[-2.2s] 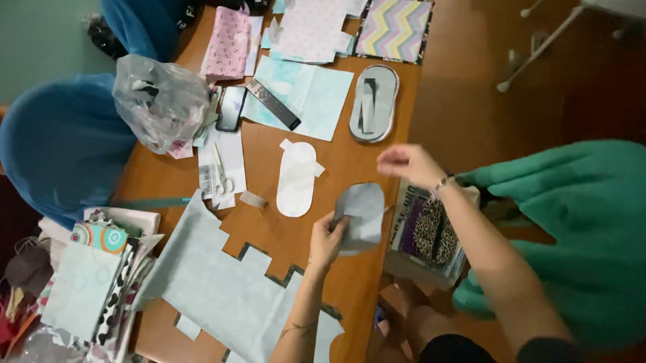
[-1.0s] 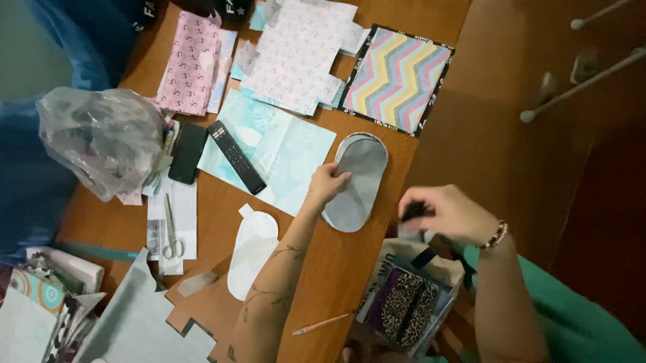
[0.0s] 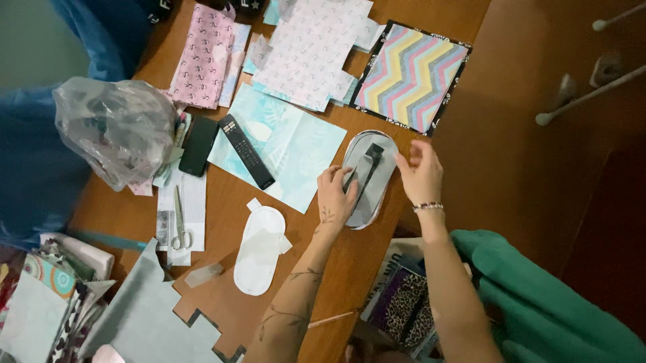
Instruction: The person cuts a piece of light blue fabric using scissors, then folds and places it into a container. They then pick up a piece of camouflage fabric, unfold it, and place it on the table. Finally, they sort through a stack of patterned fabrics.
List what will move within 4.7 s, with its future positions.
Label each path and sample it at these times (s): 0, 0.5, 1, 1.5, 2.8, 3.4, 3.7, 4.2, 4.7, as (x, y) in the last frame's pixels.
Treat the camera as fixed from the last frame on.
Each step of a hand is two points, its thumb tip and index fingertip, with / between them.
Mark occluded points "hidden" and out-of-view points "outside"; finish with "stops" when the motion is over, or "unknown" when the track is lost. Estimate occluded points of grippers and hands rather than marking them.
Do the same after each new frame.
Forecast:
narrow fabric strips: (363, 171) (367, 165) (364, 169) (364, 167) (360, 185) stops
camouflage fabric with light blue backing: (146, 321) (146, 321) (146, 321) (146, 321) (146, 321) (146, 321) (146, 321) (146, 321) (196, 361)
left hand: (355, 182)/(351, 171) (379, 193)/(355, 166) (385, 201)/(366, 170) (385, 201)/(367, 170) (289, 221)/(295, 211) (309, 296)/(320, 292) (305, 335)/(309, 321) outside outside
right hand: (395, 156)/(412, 143) (362, 164)/(392, 127) (367, 163)/(380, 146) (371, 159)/(374, 141) (380, 163)/(374, 144) (378, 162)/(380, 155) (335, 258)/(357, 226) outside outside

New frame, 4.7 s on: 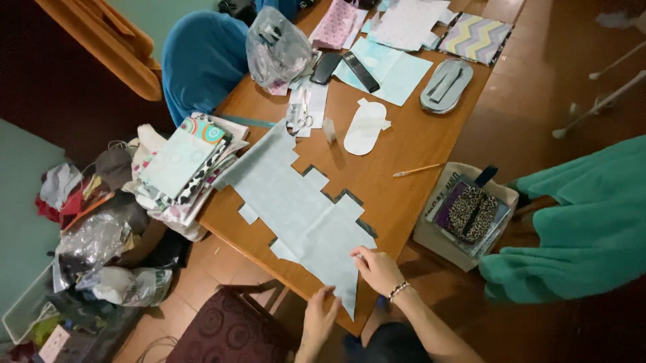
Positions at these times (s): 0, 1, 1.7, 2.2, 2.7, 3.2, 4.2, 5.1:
camouflage fabric with light blue backing: (298, 210) (313, 221) (324, 231) (300, 207) (274, 191) (264, 181) (269, 140) (275, 159)
left hand: (339, 297)/(335, 286) (281, 215)/(278, 209) (264, 170)/(261, 169) (246, 202)/(252, 166) (216, 186)/(220, 175) (195, 170)/(207, 169) (150, 66)/(144, 66) (178, 105)/(176, 88)
right hand: (356, 257)/(352, 255) (366, 237)/(378, 219) (378, 260)/(387, 264) (302, 197)/(304, 205) (221, 117)/(221, 123) (268, 166)/(268, 161) (272, 151)/(290, 123) (280, 157)/(298, 129)

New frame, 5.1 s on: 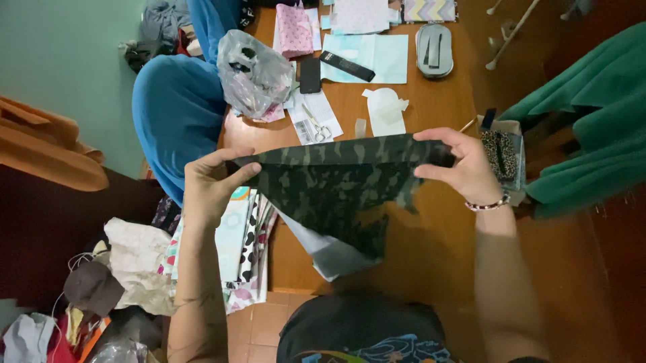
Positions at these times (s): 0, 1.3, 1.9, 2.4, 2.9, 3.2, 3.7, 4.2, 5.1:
camouflage fabric with light blue backing: (338, 187) (373, 133) (339, 109) (329, 173) (356, 236) (359, 235) (381, 241) (372, 241) (378, 237)
left hand: (268, 167)/(254, 149) (359, 66)/(350, 73) unknown

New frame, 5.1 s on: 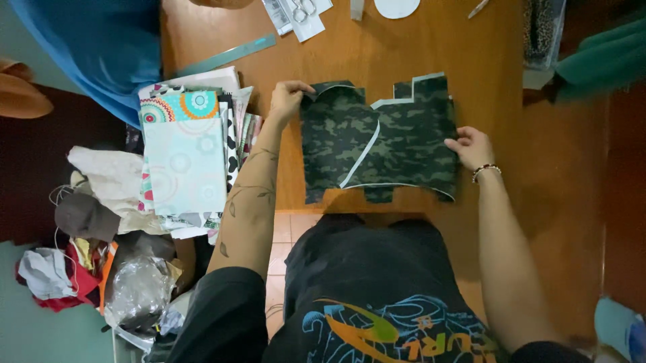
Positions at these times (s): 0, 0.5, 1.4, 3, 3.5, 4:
camouflage fabric with light blue backing: (378, 141) (377, 139) (364, 133) outside outside outside
left hand: (302, 93)/(316, 88) (305, 107)/(306, 99) (336, 104)/(329, 99) unknown
right hand: (445, 141)/(455, 131) (444, 132)/(454, 125) (328, 148)/(334, 140) outside outside outside

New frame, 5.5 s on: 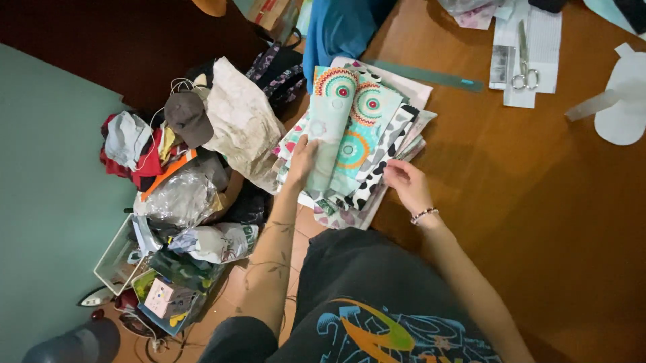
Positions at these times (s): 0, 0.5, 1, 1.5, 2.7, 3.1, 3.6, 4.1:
turquoise mandala-print fabric: (338, 131) (327, 128) (324, 120) (325, 116) (320, 114) (317, 115) (322, 116) (323, 114)
cow-print fabric: (384, 156) (381, 137) (363, 152) (361, 133) (339, 145) (339, 154) (347, 154) (343, 109)
watermelon-print fabric: (416, 126) (416, 126) (416, 126) (416, 126) (416, 126) (388, 145) (387, 136) (357, 124)
left hand: (314, 143)/(315, 144) (355, 166)/(347, 147) (336, 151)/(331, 157) (368, 149)/(348, 145) (342, 137)/(326, 130) (335, 132)/(328, 138) (342, 132)/(335, 140) (343, 139)/(335, 140)
right hand: (384, 173)/(387, 162) (338, 164)/(346, 140) (377, 157)/(394, 146) (334, 181)/(335, 166) (339, 180)/(337, 165) (389, 165)/(400, 152) (365, 155)/(370, 150) (354, 173)/(350, 163)

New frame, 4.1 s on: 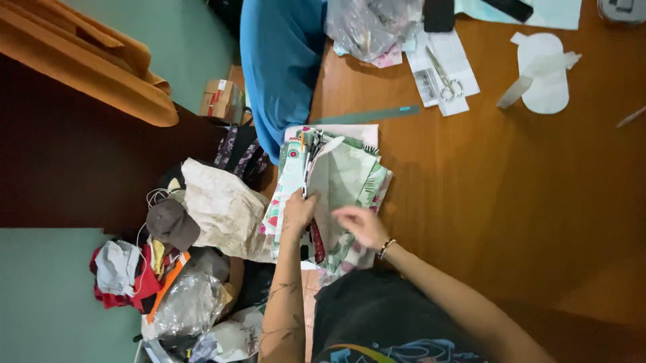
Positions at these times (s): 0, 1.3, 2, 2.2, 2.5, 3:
turquoise mandala-print fabric: (291, 179) (280, 187) (307, 188) (311, 195) (312, 195) (314, 187)
cow-print fabric: (308, 166) (291, 172) (340, 200) (350, 203) (357, 181) (359, 202)
watermelon-print fabric: (321, 182) hidden (355, 151) (369, 153) (372, 156) (378, 165)
pink lip-print fabric: (380, 194) (335, 199) (370, 181) (378, 184) stops
left hand: (317, 193)/(311, 195) (316, 198)/(310, 196) (349, 193)/(330, 188) (343, 203)/(330, 195) (350, 210)/(332, 193) (309, 195)/(314, 193)
right hand: (339, 219)/(332, 212) (367, 208)/(373, 201) (353, 179)/(340, 189) (352, 178)/(341, 191) (355, 201)/(350, 200) (412, 195)/(419, 190)

